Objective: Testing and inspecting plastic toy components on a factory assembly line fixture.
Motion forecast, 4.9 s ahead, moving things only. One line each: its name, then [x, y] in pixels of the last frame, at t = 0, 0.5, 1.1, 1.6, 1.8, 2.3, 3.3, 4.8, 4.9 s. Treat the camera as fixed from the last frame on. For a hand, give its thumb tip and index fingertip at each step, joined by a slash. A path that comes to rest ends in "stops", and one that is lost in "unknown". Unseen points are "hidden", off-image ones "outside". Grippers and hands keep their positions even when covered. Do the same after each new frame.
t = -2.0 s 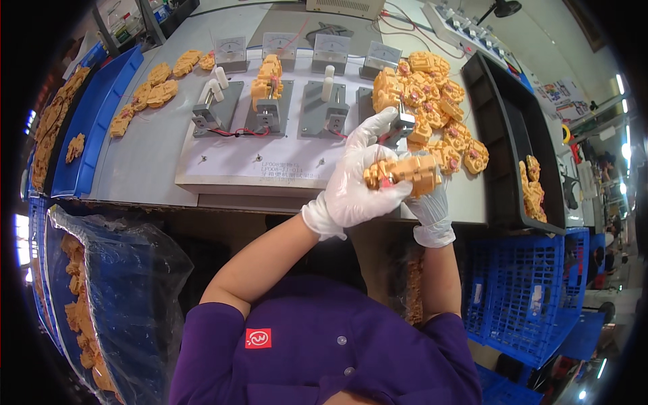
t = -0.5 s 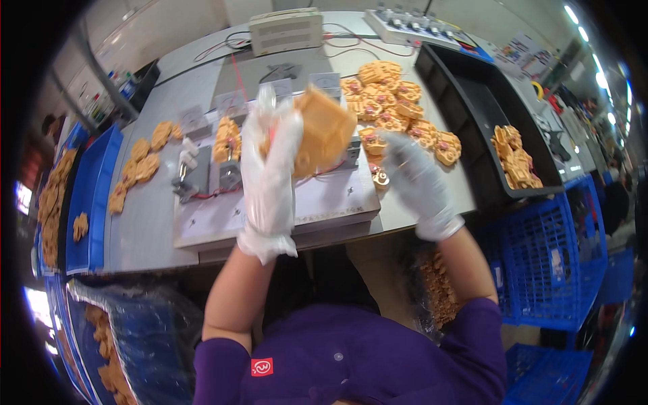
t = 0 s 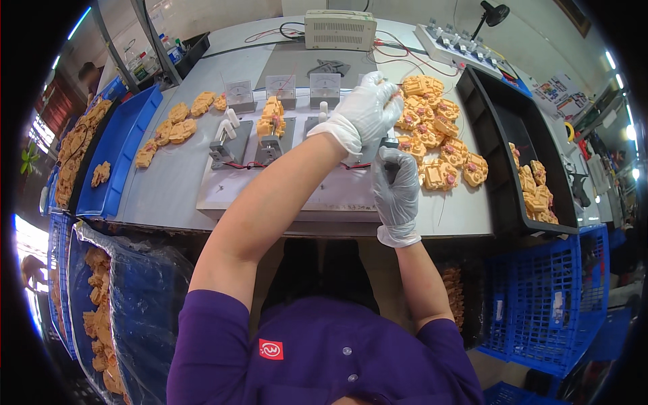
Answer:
orange plastic toy gearbox: [391, 99] [371, 120] stops
orange plastic toy gearbox: [182, 131] [182, 131] [182, 131] [182, 131] [186, 129] [177, 157] [261, 200] [253, 98] [269, 93]
left hand: [398, 101]/[390, 90] [389, 147]/[392, 114] [315, 235]/[322, 218] [205, 126]/[194, 114] [210, 133]/[195, 124] [167, 167]/[170, 161] [257, 180]/[257, 147] [236, 95]/[238, 81] [270, 94]/[264, 77]
right hand: [373, 164]/[382, 156] [380, 188]/[392, 172] [296, 206]/[289, 181] [275, 195]/[276, 175] [277, 192]/[276, 175] [280, 185]/[275, 174] [269, 193]/[271, 180] [291, 176]/[296, 132] [263, 176]/[271, 134]

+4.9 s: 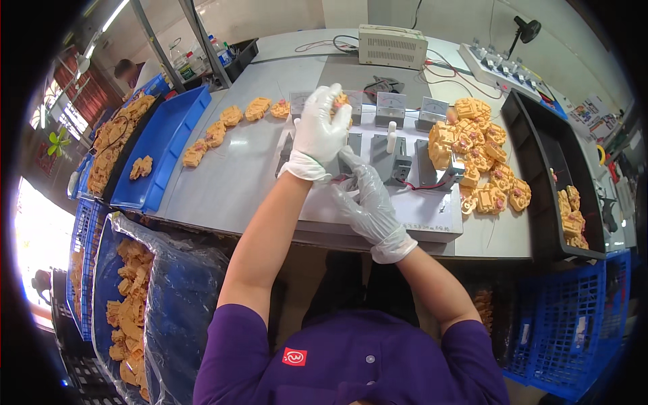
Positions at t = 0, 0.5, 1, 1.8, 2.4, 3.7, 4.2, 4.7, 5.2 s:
orange plastic toy gearbox: [340, 106] [339, 133] stops
orange plastic toy gearbox: [194, 153] [194, 153] [194, 153] [194, 153] [188, 155] [234, 178] [232, 180] [227, 173] [457, 224]
orange plastic toy gearbox: [280, 108] [280, 108] [280, 108] [289, 109] [256, 152] stops
orange plastic toy gearbox: [257, 108] [257, 108] [257, 108] [249, 110] [228, 152] stops
left hand: [344, 108]/[336, 89] [353, 134]/[335, 102] [308, 172]/[297, 140] [291, 109]/[281, 105] [207, 145]/[200, 142] [236, 178]/[203, 188] [232, 178]/[218, 192] [241, 183]/[224, 174] [446, 236]/[457, 213]
right hand: [334, 189]/[346, 148] [337, 199]/[347, 169] [398, 206]/[402, 184] [449, 215]/[450, 206] [452, 218]/[453, 209] [487, 250]/[475, 223] [464, 244]/[469, 226] [441, 219]/[453, 198] [462, 185]/[458, 174]

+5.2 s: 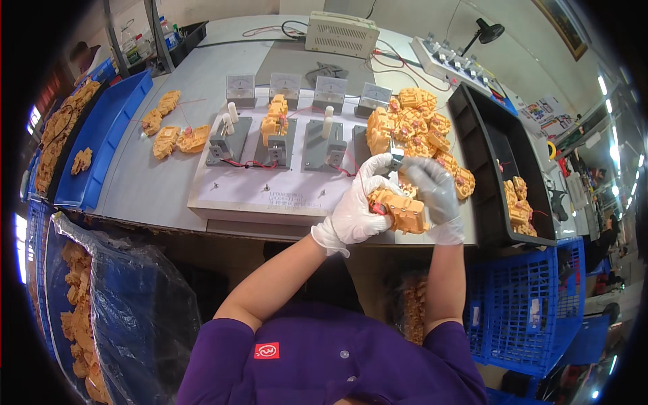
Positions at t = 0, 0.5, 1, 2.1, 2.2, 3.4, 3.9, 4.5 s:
orange plastic toy gearbox: [380, 131] [451, 84] hidden hidden hidden hidden hidden hidden
orange plastic toy gearbox: [398, 211] [382, 210] [366, 121] [379, 130] stops
orange plastic toy gearbox: [193, 139] [193, 139] [193, 139] [193, 139] [193, 139] [189, 165] [188, 167] [237, 183]
left hand: [386, 223]/[398, 200] [376, 216]/[380, 191] [362, 115]/[360, 90] [355, 215]/[353, 183] [354, 215]/[351, 184] [182, 166]/[166, 163] [189, 167]/[177, 168] [240, 192]/[235, 144]
right hand: [403, 171]/[398, 161] [439, 89]/[441, 79] [448, 157]/[456, 133] [378, 192]/[390, 177] [379, 191]/[390, 176] [277, 188]/[272, 172] [274, 223]/[264, 207] [259, 200]/[265, 183]

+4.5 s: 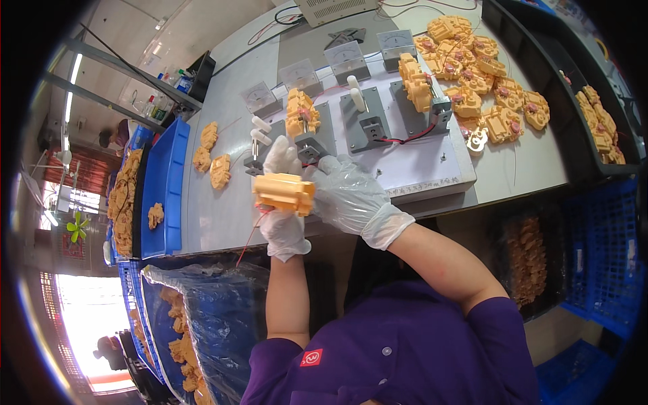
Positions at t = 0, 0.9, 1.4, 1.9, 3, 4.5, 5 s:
orange plastic toy gearbox: [301, 113] [272, 51] hidden hidden hidden hidden hidden
orange plastic toy gearbox: [283, 193] [293, 200] [272, 191] [287, 91] [299, 114] stops
orange plastic toy gearbox: [220, 170] [220, 170] [220, 170] [220, 170] [220, 170] [264, 203] [507, 219]
left hand: [285, 204]/[272, 154] [294, 217]/[297, 152] [257, 205]/[257, 182] [289, 87]/[273, 72] [293, 172]/[279, 147] [283, 215]/[267, 173] [499, 228]/[501, 195]
right hand: [317, 199]/[318, 179] [267, 72]/[282, 55] [583, 59]/[598, 59] [312, 180]/[303, 131] [333, 183]/[335, 165] [495, 159]/[503, 133] [451, 171]/[451, 135]

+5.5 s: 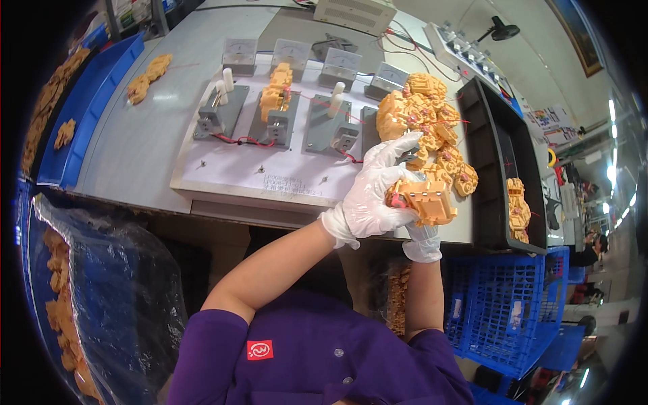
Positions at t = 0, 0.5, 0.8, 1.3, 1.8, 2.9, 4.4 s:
orange plastic toy gearbox: [392, 116] [386, 117] [485, 75] hidden hidden hidden hidden
orange plastic toy gearbox: [423, 199] [403, 206] [402, 202] [398, 146] [407, 93] [400, 113] [400, 113]
left hand: [417, 217]/[423, 187] [410, 223]/[411, 184] [406, 219]/[406, 175] [392, 134]/[385, 102] [424, 122]/[415, 93] [301, 213]/[318, 187] [404, 170]/[396, 113]
right hand: [411, 202]/[418, 178] [397, 153]/[389, 111] [491, 82]/[488, 69] [500, 156]/[510, 142] [381, 169]/[394, 157] [305, 206]/[300, 186] [372, 190]/[379, 181]

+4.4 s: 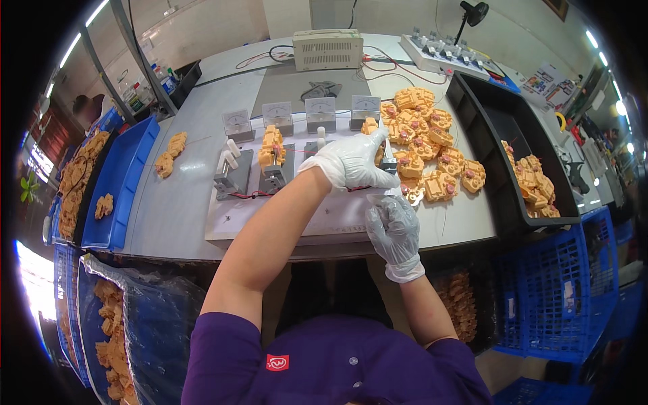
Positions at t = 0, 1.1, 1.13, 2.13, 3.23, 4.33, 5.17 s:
left hand: [394, 185]/[378, 136] [394, 186]/[380, 135] [394, 186]/[381, 136] [388, 194]/[384, 140] [366, 167]/[384, 137] [363, 164]/[380, 140] [360, 162]/[387, 121]
right hand: [371, 211]/[374, 201] [400, 202]/[395, 194] [397, 202]/[393, 193] [389, 196]/[396, 180] [379, 201]/[388, 175] [380, 193]/[390, 171] [387, 191]/[398, 173]

